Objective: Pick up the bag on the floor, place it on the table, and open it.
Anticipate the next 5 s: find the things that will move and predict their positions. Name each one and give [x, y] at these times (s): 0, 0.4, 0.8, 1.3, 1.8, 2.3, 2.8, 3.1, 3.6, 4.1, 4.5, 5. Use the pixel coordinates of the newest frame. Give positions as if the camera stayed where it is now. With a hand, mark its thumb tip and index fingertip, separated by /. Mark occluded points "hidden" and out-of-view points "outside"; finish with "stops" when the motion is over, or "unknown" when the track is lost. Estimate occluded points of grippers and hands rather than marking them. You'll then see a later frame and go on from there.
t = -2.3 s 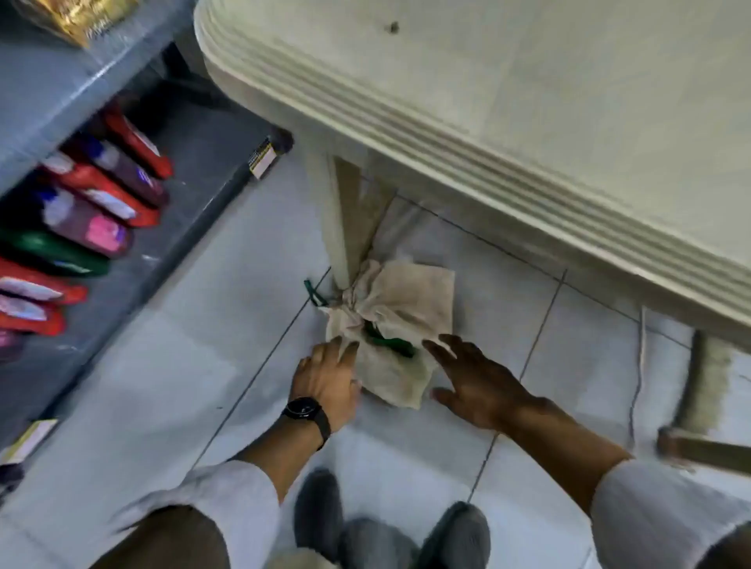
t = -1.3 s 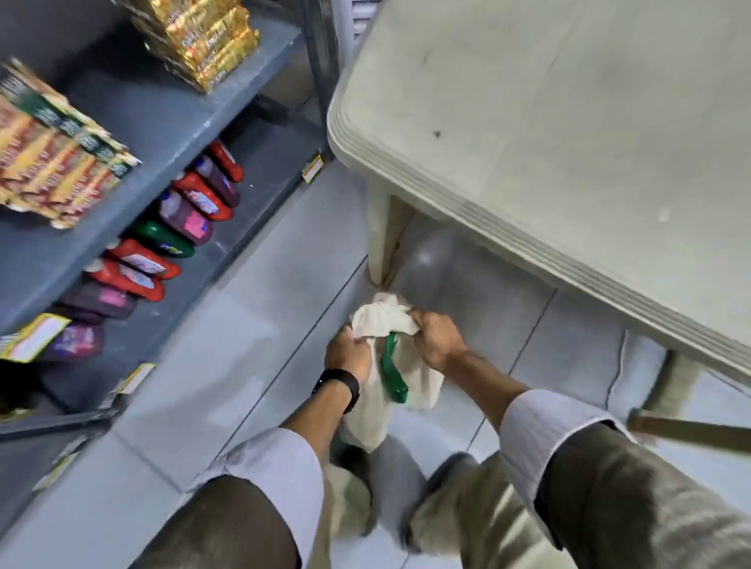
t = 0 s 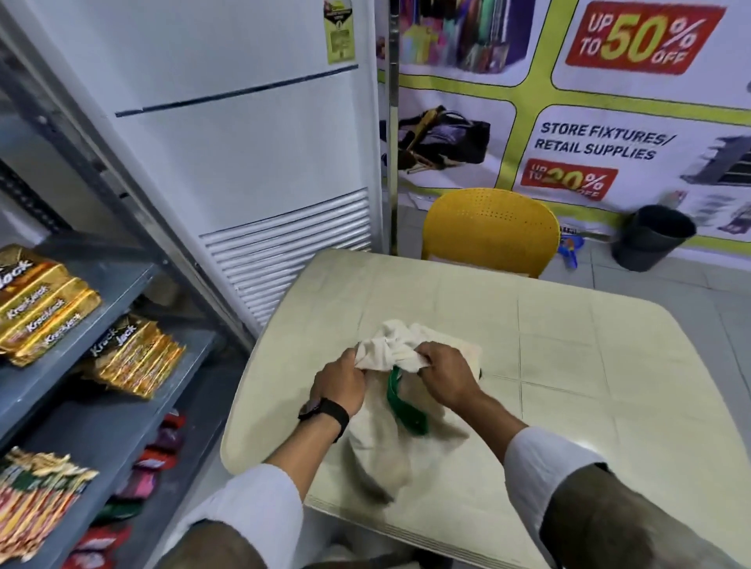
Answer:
cream cloth bag with green handles: [405, 411] [397, 404] [388, 393] [392, 399] [395, 396] [394, 397] [399, 396] [399, 393] [406, 395] [410, 393] [411, 395] [417, 394]
left hand: [358, 371]/[360, 360] [370, 372]/[368, 347] [333, 338]/[332, 346] [364, 353]/[358, 346] [307, 368]/[307, 374] [352, 392]/[353, 376] [350, 453]/[347, 457] [372, 412]/[365, 386] [380, 319]/[378, 325] [400, 376]/[400, 354] [358, 460]/[367, 437] [393, 398]/[389, 372]
right hand: [423, 374]/[415, 374] [396, 376]/[392, 353] [423, 342]/[420, 341] [398, 349]/[394, 335] [464, 341]/[468, 340] [433, 382]/[428, 379] [456, 464]/[447, 461] [421, 400]/[427, 373] [487, 348]/[483, 335] [464, 386]/[452, 352] [471, 478]/[464, 467] [480, 412]/[489, 413]

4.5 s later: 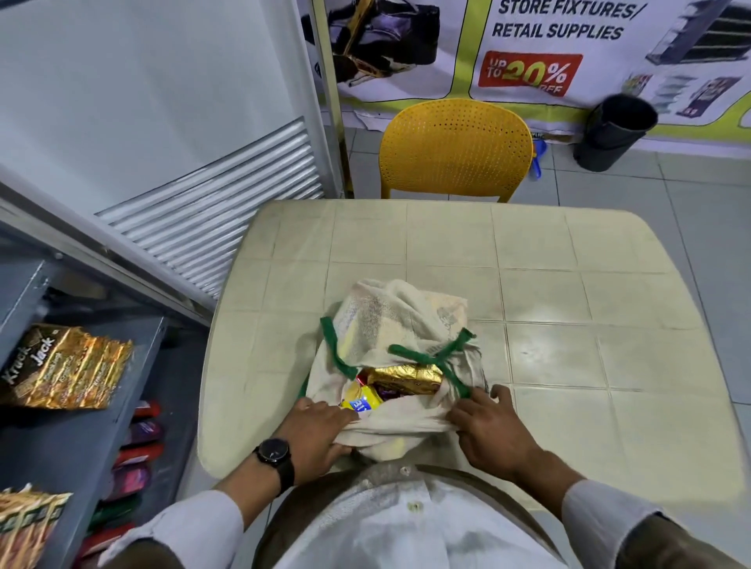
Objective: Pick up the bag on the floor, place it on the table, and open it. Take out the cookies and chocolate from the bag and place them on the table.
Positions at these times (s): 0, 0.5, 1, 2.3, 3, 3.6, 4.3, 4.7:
cream cloth bag with green handles: [395, 364] [402, 363] [397, 367] [401, 355] [398, 379] [389, 379] stops
gold Krack Jack biscuit pack: [405, 377] [405, 377] [405, 377] [405, 377] [424, 336] [412, 341] [413, 343] [428, 335]
left hand: [352, 453]/[357, 423] [378, 379]/[369, 349] [365, 329]/[365, 326] [408, 332]/[401, 317] [387, 335]/[378, 324] [370, 315]/[382, 324] [379, 312]/[379, 307] [404, 296]/[403, 304]
right hand: [471, 444]/[462, 432] [473, 375]/[481, 371] [456, 361]/[462, 345] [442, 347]/[447, 330] [471, 368]/[466, 362] [455, 358]/[454, 357] [467, 338]/[455, 361] [455, 355]/[446, 355]

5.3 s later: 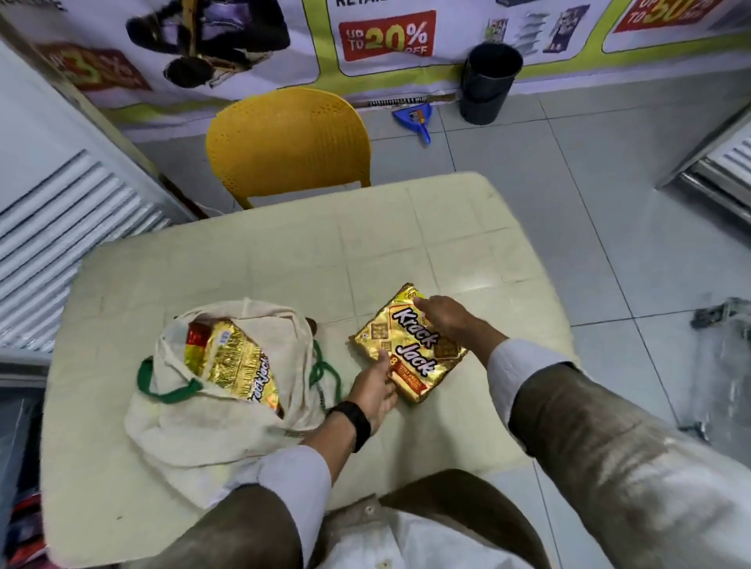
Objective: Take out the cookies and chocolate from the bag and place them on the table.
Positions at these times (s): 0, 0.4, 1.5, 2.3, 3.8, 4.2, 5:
gold Krack Jack biscuit pack: [411, 343] [419, 345] [440, 295] stops
gold Krack Jack biscuit pack: [241, 366] [241, 366] [236, 363] [240, 379] [187, 300] [354, 340] [412, 402]
left hand: [388, 349]/[397, 363] [386, 316]/[375, 322] [222, 370]/[225, 358] [233, 428]/[194, 382] [104, 306]/[153, 299] [303, 354]/[345, 370] [374, 370]/[369, 390]
right hand: [414, 300]/[423, 321] [449, 359]/[445, 357] [269, 376]/[262, 373] [262, 433]/[270, 411] [233, 295]/[237, 294] [389, 306]/[385, 322] [450, 413]/[446, 413]

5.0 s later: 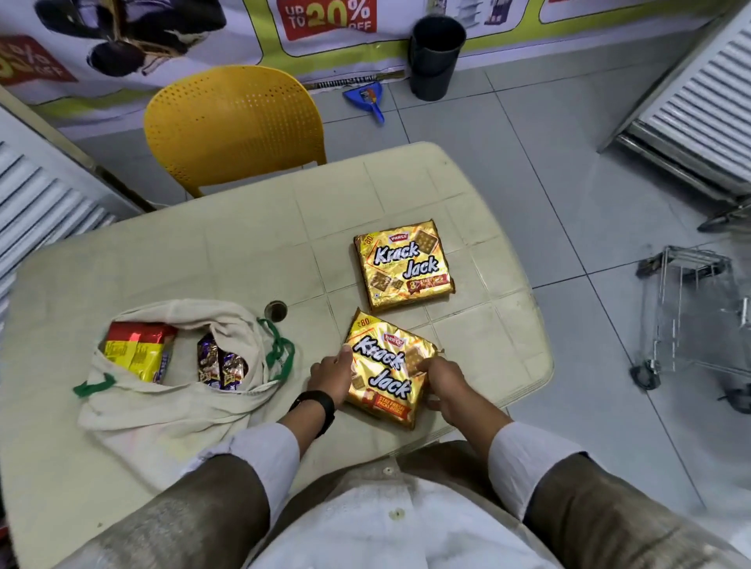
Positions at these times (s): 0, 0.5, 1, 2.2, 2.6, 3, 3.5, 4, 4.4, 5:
cream cloth bag with green handles: [182, 393] [182, 393] [182, 393] [182, 393] [182, 393] [182, 393] [182, 393] [182, 393] [182, 393] [166, 436]
gold Krack Jack biscuit pack: [388, 367] [417, 351] [323, 397] [314, 398] stops
yellow and red Marie biscuit pack: [137, 350] [137, 350] [137, 350] [113, 380] [125, 388] [155, 378] [374, 327] [423, 347] [430, 343] [430, 343]
left hand: [348, 339]/[346, 362] [377, 344]/[379, 365] [274, 402]/[289, 432] [86, 403]/[113, 416] [77, 420]/[99, 420] [116, 417]/[102, 409] [338, 337]/[336, 336] [379, 335]/[383, 341] [204, 388]/[196, 378] [131, 513]/[121, 480]
right hand: [425, 370]/[420, 371] [443, 340]/[440, 340] [340, 370]/[344, 366] [110, 353]/[132, 340] [123, 332]/[144, 348] [195, 367]/[199, 336] [408, 314]/[404, 298] [456, 320]/[457, 326] [264, 366]/[256, 345] [201, 473]/[206, 445]

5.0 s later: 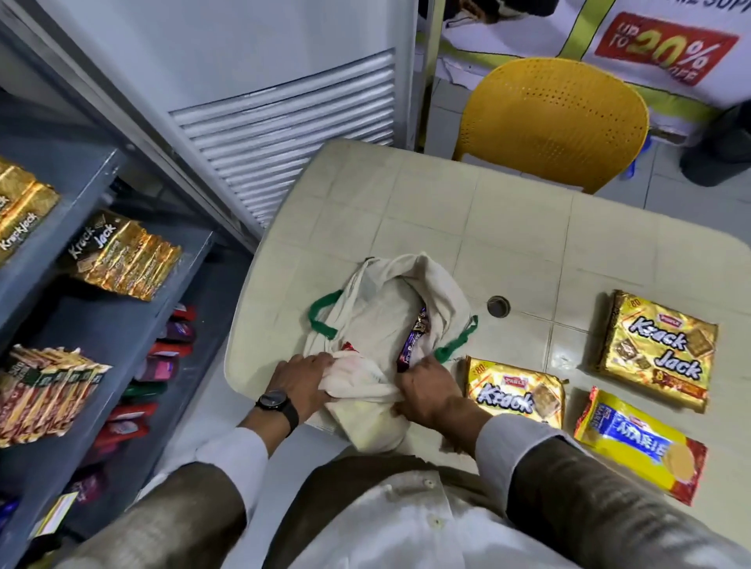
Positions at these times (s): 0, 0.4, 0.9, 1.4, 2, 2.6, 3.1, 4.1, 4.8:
cream cloth bag with green handles: [381, 352] [391, 304] [378, 343] [385, 341] stops
yellow and red Marie biscuit pack: hidden hidden [360, 343] [357, 339] [349, 336] [335, 335] [321, 361] [540, 308] [536, 308]
left hand: [333, 391]/[332, 360] [344, 318]/[343, 301] [294, 386]/[300, 360] [333, 329]/[344, 309] [332, 322]/[341, 335] [309, 297]/[339, 319] [289, 343]/[292, 343] [576, 249]/[550, 272] [390, 294]/[403, 287]
right hand: [397, 403]/[405, 381] [411, 326]/[422, 321] [378, 432]/[367, 402] [374, 360]/[380, 340] [362, 341]/[369, 325] [345, 390]/[328, 352] [352, 376]/[353, 366] [566, 343]/[562, 339] [439, 332]/[462, 319]

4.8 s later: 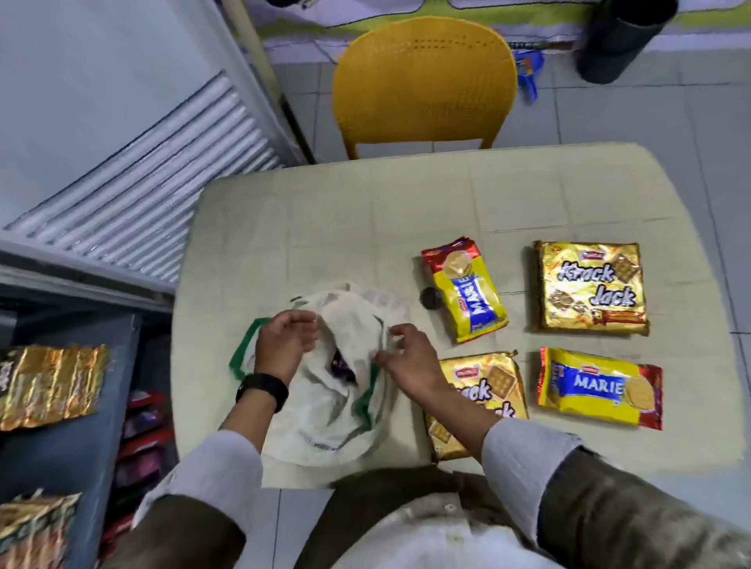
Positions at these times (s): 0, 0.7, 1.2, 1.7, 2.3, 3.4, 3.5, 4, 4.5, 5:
cream cloth bag with green handles: [329, 375] [307, 379] [322, 381] [319, 383] [319, 383] [319, 383] [319, 383] [319, 383] [319, 383] [282, 383]
purple Hide & Seek chocolate pack: hidden [316, 384] [316, 384] [320, 386] [316, 391] [281, 291] stops
purple Hide & Seek chocolate pack: [341, 367] [341, 367] [341, 367] [341, 367] [341, 367] [285, 389] [293, 389] [287, 300] [376, 327] [364, 332]
left hand: [307, 340]/[316, 329] [285, 366]/[292, 350] [312, 378]/[302, 367] [278, 406]/[257, 373] [248, 395]/[220, 376] [244, 396]/[217, 376] [244, 396]/[217, 377] [244, 395]/[217, 377] [240, 393]/[216, 378] [227, 412]/[214, 396]
right hand: [368, 361]/[391, 334] [339, 374]/[326, 361] [367, 368]/[387, 333] [333, 388]/[324, 379] [331, 388]/[309, 369] [289, 373]/[280, 366] [295, 379]/[295, 374] [309, 317]/[306, 288] [357, 333]/[356, 310] [276, 342]/[276, 341]

